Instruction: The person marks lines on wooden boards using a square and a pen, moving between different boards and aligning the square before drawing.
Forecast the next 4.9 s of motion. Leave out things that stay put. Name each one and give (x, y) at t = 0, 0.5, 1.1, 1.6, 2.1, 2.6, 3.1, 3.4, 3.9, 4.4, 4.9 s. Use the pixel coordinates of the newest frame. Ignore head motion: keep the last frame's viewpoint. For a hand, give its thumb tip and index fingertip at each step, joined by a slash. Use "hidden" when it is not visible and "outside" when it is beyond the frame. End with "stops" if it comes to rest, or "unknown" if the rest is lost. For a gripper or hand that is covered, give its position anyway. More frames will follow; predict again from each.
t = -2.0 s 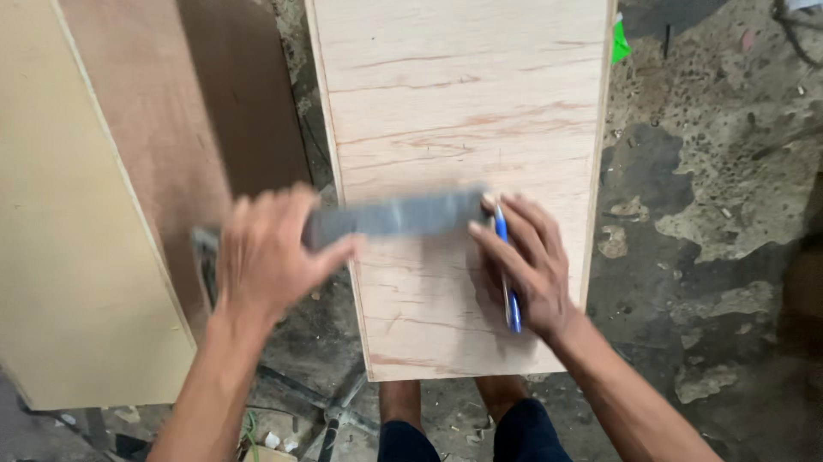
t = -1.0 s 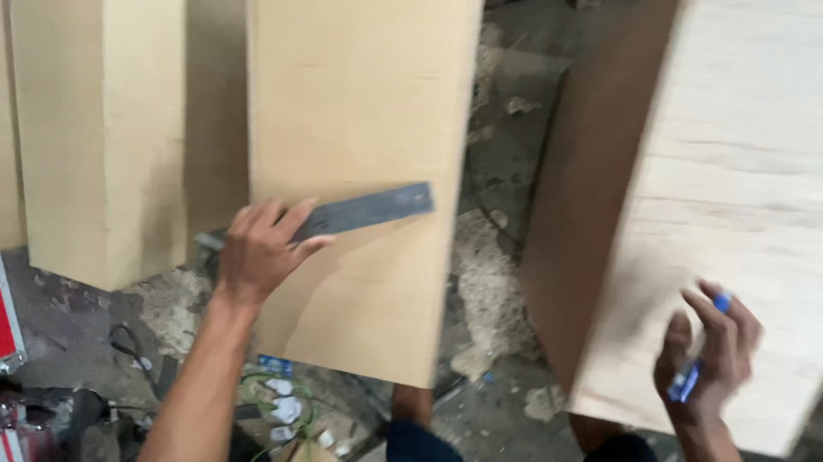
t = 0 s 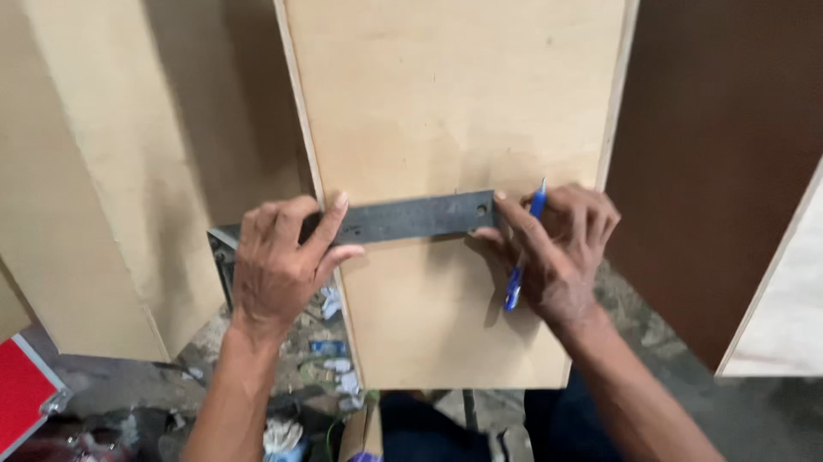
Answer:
metal try square: (356, 226) (345, 208) (345, 219) (339, 219) stops
blue and clear ballpoint pen: (525, 248) (505, 235) (509, 250) (502, 247) (499, 246) (501, 244) (501, 245) (495, 245) (544, 269) (556, 252) (559, 256)
left hand: (358, 251)/(343, 204) (358, 237)/(336, 183) (354, 243)/(344, 194) (344, 244)/(336, 196) (343, 237)/(337, 194) (344, 232)/(339, 194) (347, 237)/(339, 195) (362, 225)/(327, 206) (461, 273)/(443, 222) (469, 275)/(443, 218) (470, 273)/(442, 218)
right hand: (480, 227)/(497, 200) (475, 208)/(486, 192) (477, 227)/(489, 207) (466, 226)/(481, 202) (463, 223)/(474, 201) (457, 228)/(477, 202) (461, 226)/(478, 200) (457, 228)/(472, 199) (523, 215)/(507, 213) (513, 209)/(520, 209) (500, 219)/(499, 226)

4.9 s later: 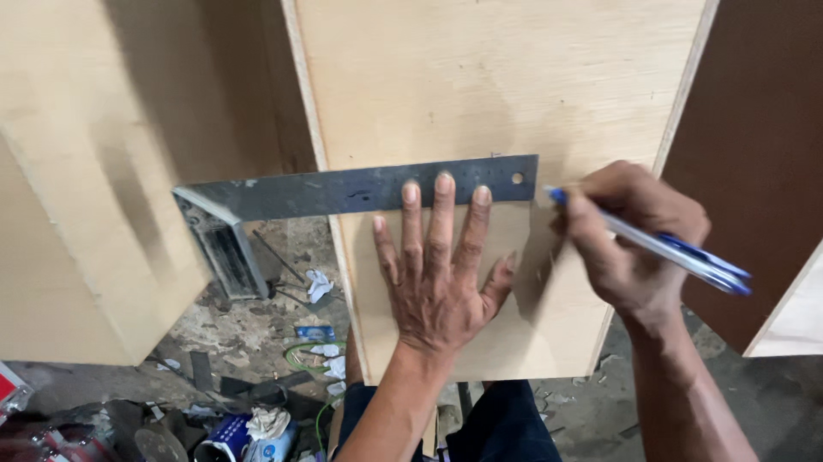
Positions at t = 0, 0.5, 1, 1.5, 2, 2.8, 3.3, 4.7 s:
metal try square: (356, 190) (340, 192) (336, 191) (334, 191) (333, 190) (333, 191) (339, 186) (349, 218)
blue and clear ballpoint pen: (647, 240) (562, 184) (552, 169) (548, 170) (549, 164) (553, 160) (536, 270) (542, 305)
left hand: (516, 260)/(484, 194) (512, 254)/(483, 198) (504, 256)/(477, 192) (499, 253)/(477, 191) (503, 249)/(478, 194) (504, 252)/(478, 192) (503, 254)/(483, 187) (357, 246)/(347, 190)
right hand: (567, 194)/(562, 204) (460, 177)/(476, 171) (453, 165)/(477, 164) (453, 164)/(472, 163) (455, 153)/(475, 156) (454, 159)/(475, 162) (505, 260)/(509, 219) (507, 270)/(508, 235)

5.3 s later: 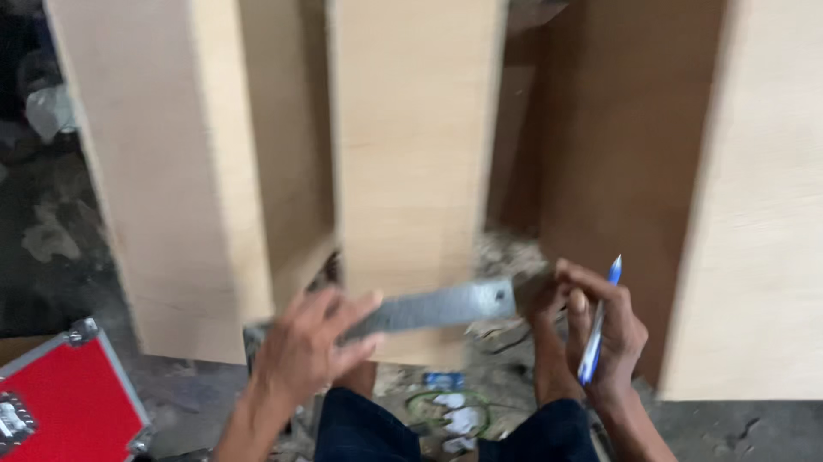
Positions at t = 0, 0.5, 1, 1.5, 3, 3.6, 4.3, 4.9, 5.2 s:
metal try square: (383, 316) (305, 149) (310, 132) (313, 147) (309, 133) (313, 131) (311, 131) (299, 129) (295, 131)
blue and clear ballpoint pen: (599, 321) (435, 192) (433, 174) (424, 173) (435, 164) (440, 158) (442, 157) (431, 157) (429, 157)
left hand: (376, 340)/(377, 298) (307, 175)/(303, 131) (314, 163)/(308, 121) (341, 178)/(330, 123) (316, 152)/(321, 116) (323, 150)/(326, 114) (321, 150)/(327, 113) (305, 148)/(314, 110) (298, 151)/(311, 114)
right hand: (580, 295)/(575, 273) (399, 175)/(441, 133) (408, 153)/(418, 135) (399, 152)/(409, 143) (392, 154)/(420, 149) (404, 144)/(422, 137) (407, 142)/(425, 137) (397, 147)/(415, 131) (396, 148)/(412, 130)

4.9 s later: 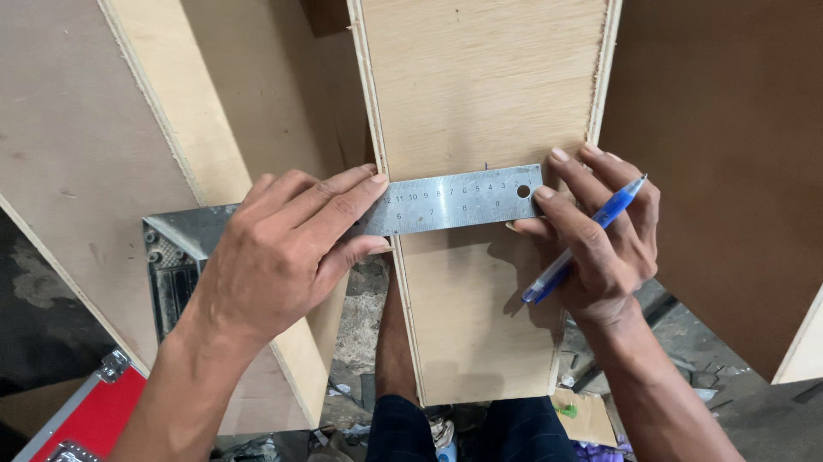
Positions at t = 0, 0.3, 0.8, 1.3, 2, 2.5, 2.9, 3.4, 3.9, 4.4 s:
metal try square: (370, 217) (365, 218) (359, 214) (368, 213) (378, 206) (378, 207) (376, 209) (347, 209) (349, 207) (343, 214)
blue and clear ballpoint pen: (584, 240) (578, 238) (576, 234) (575, 235) (572, 235) (569, 234) (569, 236) (569, 241) (676, 290) (648, 239)
left hand: (386, 245)/(381, 178) (377, 251)/(376, 181) (375, 243)/(370, 176) (382, 240)/(380, 175) (387, 230)/(380, 172) (390, 222)/(380, 171) (391, 224)/(381, 172) (514, 287)/(501, 230) (528, 267)/(503, 207) (541, 265)/(517, 208)
right hand: (522, 223)/(545, 194) (519, 223)/(537, 191) (514, 217)/(538, 190) (522, 214)/(538, 183) (515, 205)/(532, 182) (515, 206)/(532, 182) (513, 209)/(531, 182) (517, 209)/(531, 185) (695, 276)/(620, 196) (578, 192)/(588, 197)

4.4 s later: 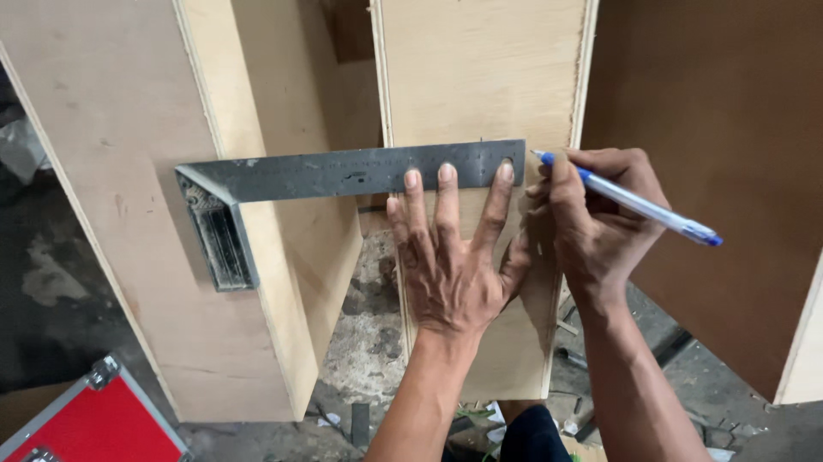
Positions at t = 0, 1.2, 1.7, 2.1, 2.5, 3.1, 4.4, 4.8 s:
blue and clear ballpoint pen: (626, 198) (619, 199) (615, 198) (600, 144) (537, 135) (530, 135) (661, 303) (642, 297)
left hand: (530, 234)/(508, 174) (535, 229)/(503, 173) (532, 226)/(501, 173) (524, 226)/(501, 176) (520, 238)/(487, 178) (519, 237)/(488, 179) (525, 230)/(501, 168) (363, 209)/(366, 146)
right hand: (562, 155)/(572, 163) (560, 152)/(569, 170) (558, 154)/(563, 167) (495, 127)/(501, 123) (446, 141)/(461, 138) (443, 140)/(461, 140) (637, 247)/(620, 238) (618, 261)/(601, 247)

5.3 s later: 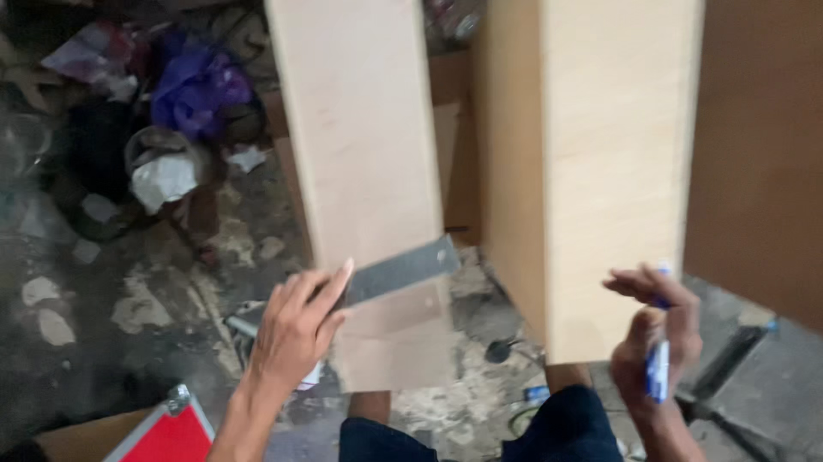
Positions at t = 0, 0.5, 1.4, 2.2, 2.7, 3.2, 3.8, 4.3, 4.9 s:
metal try square: (350, 290) (281, 237) (283, 230) (285, 229) (283, 228) (287, 228) stops
blue and clear ballpoint pen: (660, 336) (394, 263) (397, 242) (390, 240) stops
left hand: (346, 308)/(348, 263) (294, 251)/(298, 221) (289, 246)/(295, 212) (287, 246)/(294, 207) (288, 246)/(293, 206) (291, 244)/(295, 206) (295, 239)/(293, 204) stops
right hand: (647, 315)/(646, 271) (365, 250)/(378, 224) (375, 229)/(379, 206) (366, 227)/(374, 207) (367, 229)/(375, 209) (372, 227)/(378, 207) (367, 229)/(378, 209) (364, 229)/(376, 208) (371, 224)/(379, 205)

